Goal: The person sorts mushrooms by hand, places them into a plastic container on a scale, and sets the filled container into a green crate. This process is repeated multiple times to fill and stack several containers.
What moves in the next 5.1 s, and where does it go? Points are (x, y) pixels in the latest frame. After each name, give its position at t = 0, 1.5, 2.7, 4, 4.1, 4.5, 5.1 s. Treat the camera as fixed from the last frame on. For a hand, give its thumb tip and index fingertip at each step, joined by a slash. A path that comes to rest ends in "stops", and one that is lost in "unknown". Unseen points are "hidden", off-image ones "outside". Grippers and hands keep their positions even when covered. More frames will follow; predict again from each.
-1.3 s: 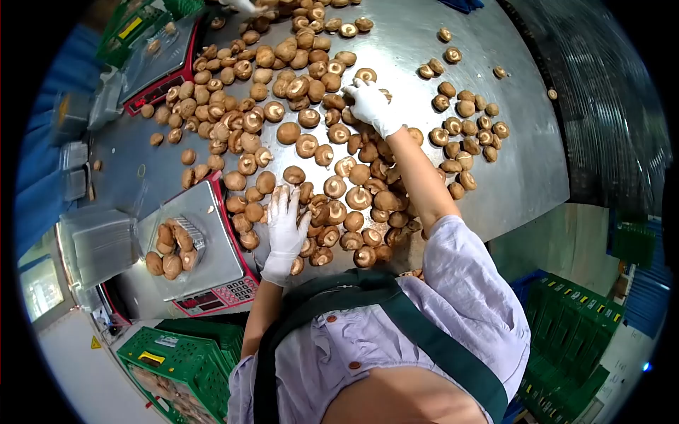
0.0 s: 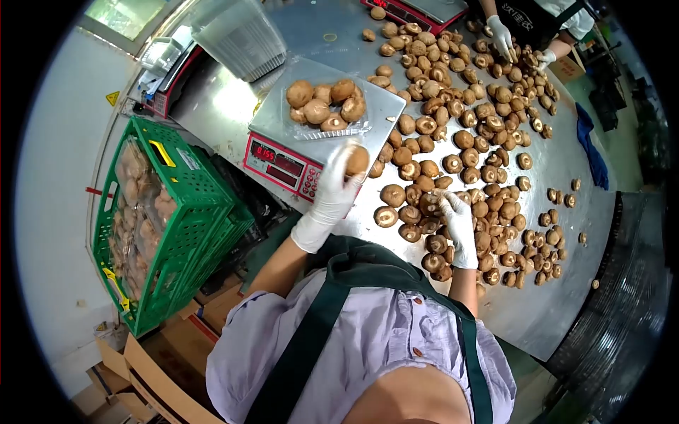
clear plastic clamshell container: (325, 106) (337, 104) (332, 169) (101, 205) (112, 205) (138, 162) hidden
large brown mushroom: (355, 160) (343, 110) (339, 146) hidden hidden hidden hidden
small brown mushroom: hidden (400, 136) hidden (316, 171) (326, 169) (359, 188) (408, 217)
left hand: (361, 174)/(350, 143) (269, 48)/(276, 47) (288, 142)/(280, 125) (90, 217)/(97, 210) (95, 213)/(104, 210) (114, 134)/(106, 132) (223, 22)/(225, 14)
right hand: (440, 199)/(435, 191) (408, 133)/(407, 127) (380, 146)/(378, 138) (311, 174)/(308, 172) (320, 170)/(318, 168) (343, 175)/(340, 171) (403, 217)/(404, 215)

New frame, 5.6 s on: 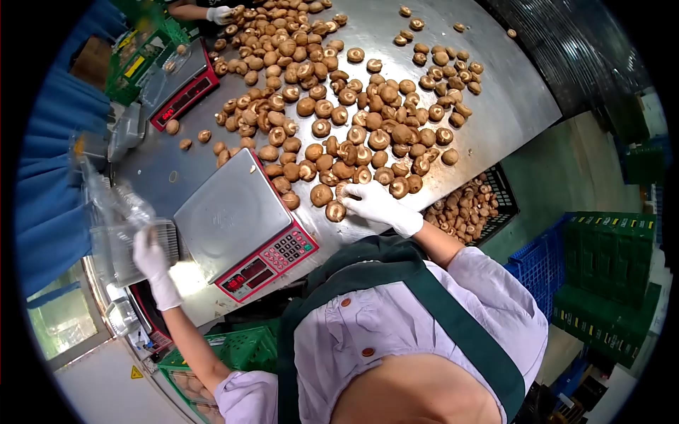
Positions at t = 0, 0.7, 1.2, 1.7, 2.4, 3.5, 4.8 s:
clear plastic clamshell container: (115, 204) (230, 212) stops
handful of brown mushrooms: hidden hidden hidden (335, 149) hidden (335, 132) (360, 173)
small brown mushroom: (345, 192) (384, 173) hidden hidden hidden hidden hidden
left hand: (152, 231)/(150, 227) (260, 215)/(251, 196) (352, 150)/(343, 132) (343, 151)/(331, 134) (377, 148)/(374, 133) (330, 135)/(329, 122) (337, 142)/(357, 145)
right hand: (343, 201)/(343, 196) (383, 173)/(385, 169) (406, 132)/(415, 117) (421, 126)/(428, 129) (379, 123)/(384, 103) (387, 119)/(386, 113) (376, 136)/(369, 132)

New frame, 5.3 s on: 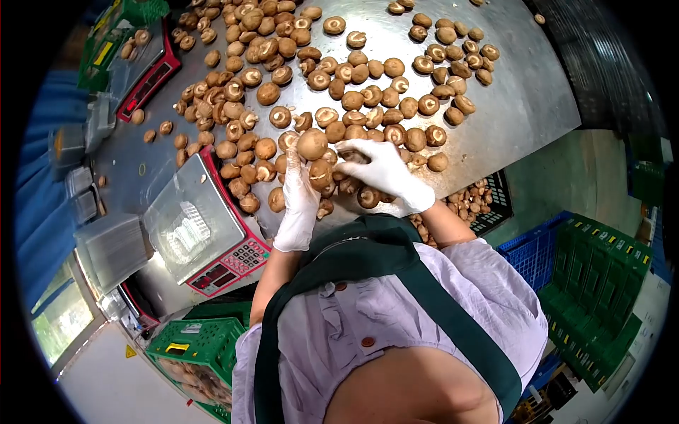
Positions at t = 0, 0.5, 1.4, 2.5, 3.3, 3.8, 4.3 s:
handful of brown mushrooms: (316, 161) (298, 154) (324, 180) (342, 178) (340, 155) (339, 186) (331, 198)
left hand: (290, 151)/(304, 136) (272, 160)/(288, 143) (319, 156)/(328, 149) (337, 157)/(348, 153) (334, 133)/(347, 128) (329, 156)/(348, 156) (324, 164)/(344, 163)
right hand: (340, 171)/(337, 151) (426, 211)/(414, 196) (437, 36)/(450, 33) (403, 108)/(396, 94) (372, 59)/(376, 50) (386, 75)/(386, 66) (347, 81)/(352, 68)

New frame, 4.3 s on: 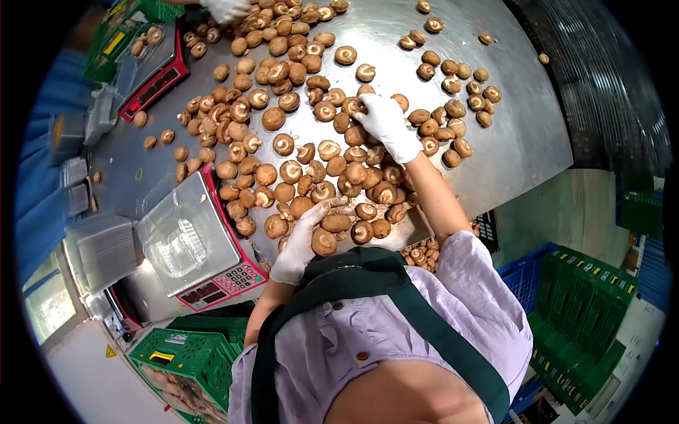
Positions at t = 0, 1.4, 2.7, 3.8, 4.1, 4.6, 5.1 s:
handful of brown mushrooms: (329, 233) (170, 251) stops
round brown mushroom: hidden hidden (219, 207) (228, 234) (175, 255) (184, 250) (184, 250)
left hand: (326, 202)/(344, 201) (159, 245)/(152, 236) (215, 222)/(215, 193) (235, 243)/(211, 221) (189, 253)/(148, 254) (245, 234)/(235, 219) (317, 197)/(309, 174)
right hand: (353, 116)/(359, 103) (320, 174)/(320, 163) (306, 202)/(306, 187) (321, 196)/(315, 175) (335, 180)/(332, 162) (381, 152)/(390, 132) (402, 165)/(415, 148)

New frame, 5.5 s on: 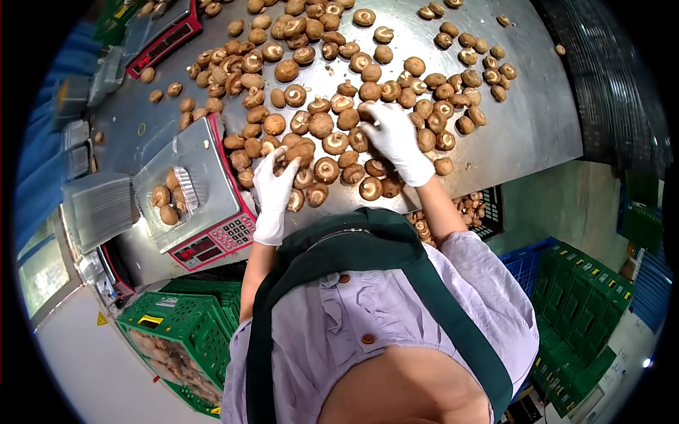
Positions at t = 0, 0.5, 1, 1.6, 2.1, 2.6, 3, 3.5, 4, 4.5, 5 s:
bunch of brown mushrooms: (299, 156) (287, 150) (328, 136) (314, 164) (312, 187) (324, 185) (353, 158) (325, 197) (328, 191) (331, 190) (333, 187)
left hand: (299, 161)/(286, 149) (281, 152)/(270, 142) (331, 158)/(314, 124) (304, 169)/(311, 145) (309, 164)/(322, 161) (323, 161)/(338, 155) (363, 169)/(351, 134) (319, 161)/(347, 156) (319, 161)/(341, 152) (326, 153)/(348, 150) (326, 149)/(350, 147)
right hand: (364, 125)/(368, 108) (322, 138)/(319, 113) (346, 132)/(330, 134) (390, 140)/(399, 123) (354, 157)/(358, 132) (387, 115)/(389, 101) (372, 149)/(366, 146) (398, 105)/(407, 79) (390, 105)/(395, 85) (406, 97)/(385, 94) (386, 125)/(385, 111)

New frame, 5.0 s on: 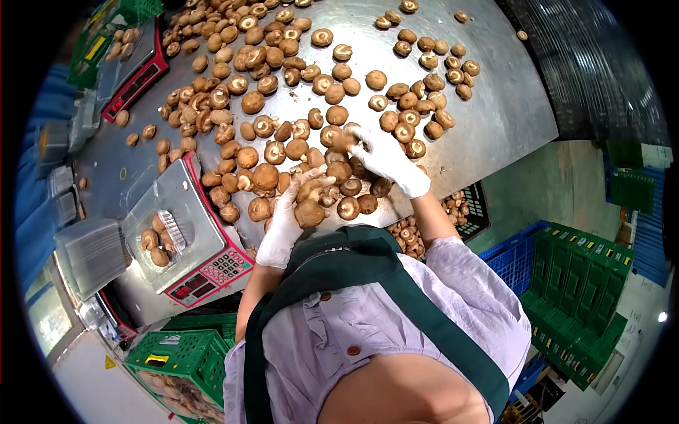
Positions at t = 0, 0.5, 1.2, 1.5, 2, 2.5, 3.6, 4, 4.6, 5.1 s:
bunch of brown mushrooms: (309, 213) (301, 210) (302, 201) (299, 199) (293, 198) (229, 194) (145, 235) (162, 253) stops
left hand: (297, 177)/(321, 172) (287, 179)/(306, 175) (283, 177)/(306, 148) (273, 174)/(302, 161) (272, 175)/(292, 159) (225, 191)/(223, 178) (160, 232)/(147, 231) (139, 249)/(130, 248) (157, 240)/(153, 238) (299, 217)/(273, 184)
right hand: (352, 145)/(350, 131) (323, 88)/(328, 77) (329, 152)/(316, 120) (343, 134)/(320, 117) (329, 81)/(333, 67) (350, 89)/(341, 80) (322, 106)/(321, 99) (276, 147)/(274, 137) (275, 151)/(281, 135) (334, 187)/(332, 161)

